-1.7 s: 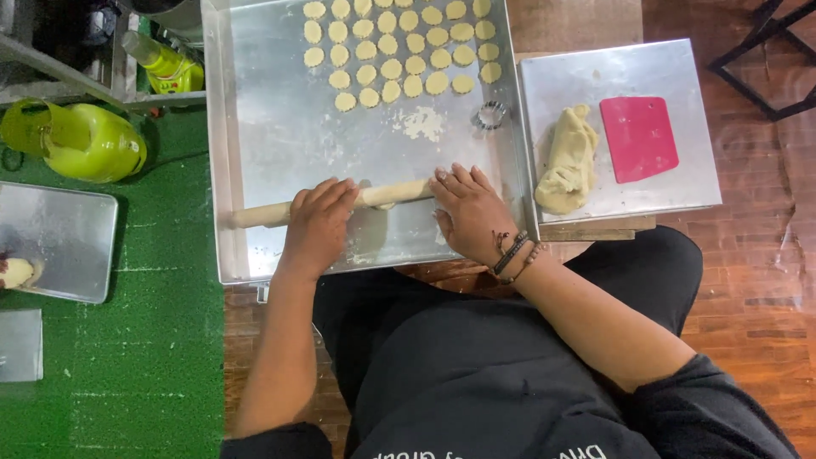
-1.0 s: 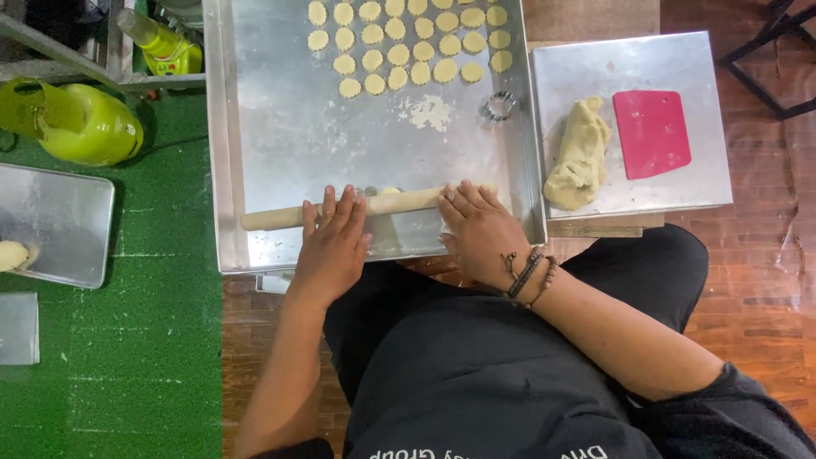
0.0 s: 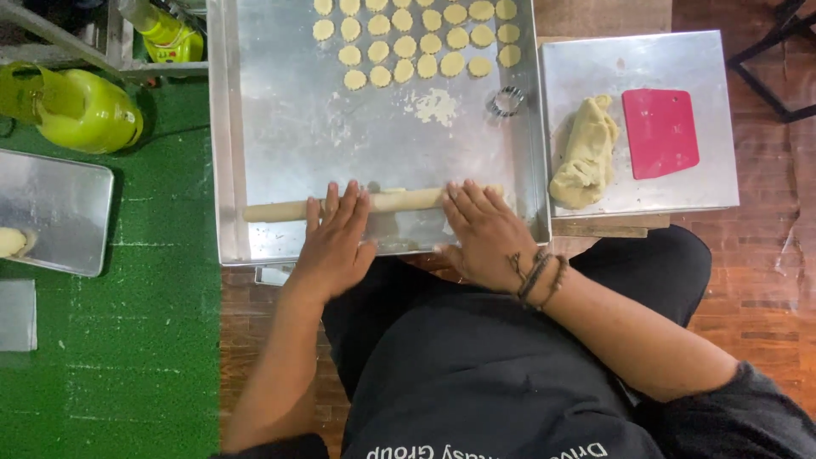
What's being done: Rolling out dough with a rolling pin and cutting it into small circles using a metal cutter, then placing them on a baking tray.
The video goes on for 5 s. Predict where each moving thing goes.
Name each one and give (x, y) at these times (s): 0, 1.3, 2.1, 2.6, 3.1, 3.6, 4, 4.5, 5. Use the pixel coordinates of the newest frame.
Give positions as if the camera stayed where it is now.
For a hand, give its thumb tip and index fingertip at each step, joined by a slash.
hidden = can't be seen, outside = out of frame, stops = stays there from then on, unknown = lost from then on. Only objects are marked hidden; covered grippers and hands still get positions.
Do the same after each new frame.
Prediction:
wooden rolling pin: (374, 203) (372, 179) (372, 178) (376, 203) (371, 185) (372, 178) (370, 201) (372, 171) (376, 202)
left hand: (373, 244)/(363, 196) (365, 198)/(362, 149) (363, 187)/(359, 145) (366, 247)/(365, 198) (355, 209)/(356, 157) (357, 193)/(358, 140) (365, 240)/(358, 185) (374, 178)/(367, 132) (376, 244)/(370, 192)
right hand: (439, 249)/(445, 195) (428, 200)/(444, 143) (424, 192)/(441, 135) (435, 256)/(448, 197) (423, 213)/(433, 151) (425, 200)/(438, 146) (430, 252)/(437, 190) (430, 174)/(443, 121) (437, 250)/(444, 191)

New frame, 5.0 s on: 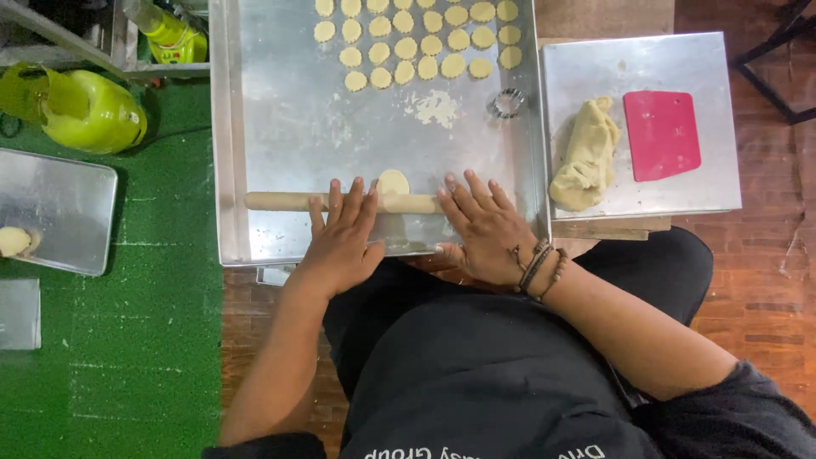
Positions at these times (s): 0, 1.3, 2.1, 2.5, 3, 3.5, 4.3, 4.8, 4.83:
wooden rolling pin: (375, 203) (368, 153) (358, 141) stops
fluted metal ring cutter: (507, 103) (414, 184) (387, 190) (388, 188) (390, 191) (391, 191) (388, 193) (442, 180) (447, 177)
left hand: (375, 245)/(369, 193) (378, 123)/(369, 102) (369, 191)/(372, 185) (380, 205)/(380, 180) (383, 207)/(381, 188) (387, 206)/(380, 192) (355, 185)/(365, 164) stops
right hand: (436, 250)/(443, 191) (417, 196)/(408, 164) (391, 204)/(382, 165) (394, 202)/(394, 174) (397, 202)/(396, 183) (395, 203)/(394, 183) (384, 205)/(382, 174) (432, 188)/(436, 163) (437, 189)/(440, 164)

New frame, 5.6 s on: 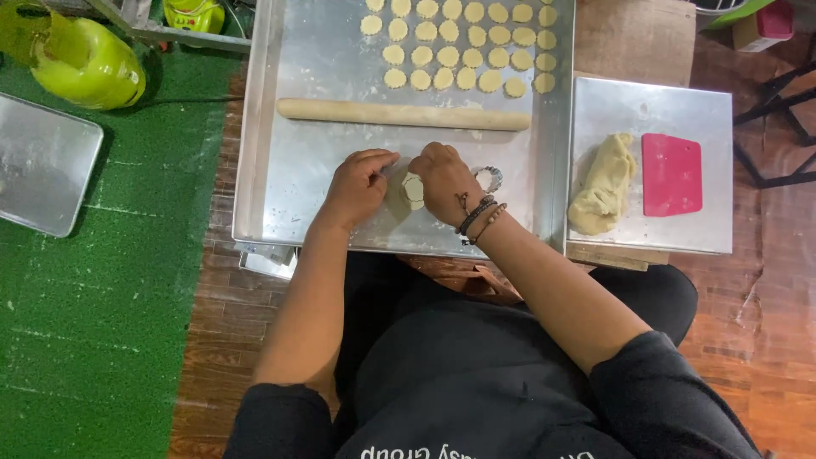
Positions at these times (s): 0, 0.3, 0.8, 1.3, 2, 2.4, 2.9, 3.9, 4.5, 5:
pink plastic dough scraper: (672, 175) (672, 175) (672, 175) (672, 175) (672, 175) (672, 175) (672, 175) (605, 140) (456, 199) (457, 190)
left hand: (378, 177)/(398, 159) (380, 166)/(396, 147) (376, 172)/(394, 155) (391, 178)/(403, 163) (393, 182)/(405, 164) (411, 200)/(411, 176) (415, 196)/(430, 170) (404, 194)/(425, 178) (397, 189)/(420, 169) (397, 186)/(420, 166)
right hand: (421, 174)/(414, 174) (424, 178)/(420, 179) (441, 217)/(434, 220) (439, 212)/(441, 212) (469, 209)/(462, 196) (598, 185)/(600, 158) (625, 174)/(617, 160) (611, 142)/(637, 108) (460, 195)/(475, 159) (462, 190)/(484, 155)

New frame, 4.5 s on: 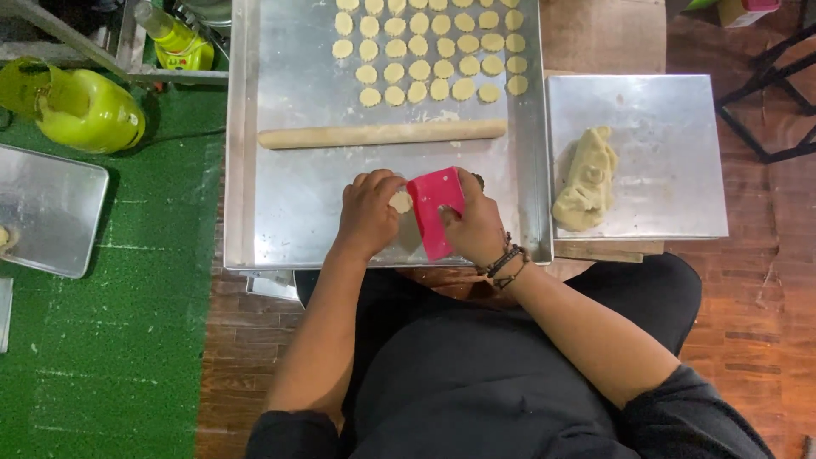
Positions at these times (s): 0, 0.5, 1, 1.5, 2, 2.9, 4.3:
pink plastic dough scraper: (440, 213) (440, 203) (433, 205) (432, 199) (428, 202) (430, 205) (422, 203)
left hand: (384, 207)/(405, 185) (384, 204)/(405, 182) (383, 203)/(402, 180) (382, 203)/(403, 180) (380, 204)/(399, 177) (378, 203)/(395, 175) (373, 193)/(383, 162)
right hand: (445, 208)/(457, 170) (446, 202)/(465, 165) (435, 202)/(455, 162) (434, 196)/(456, 159) (430, 201)/(450, 160) (436, 200)/(456, 163) (423, 197)/(442, 162)

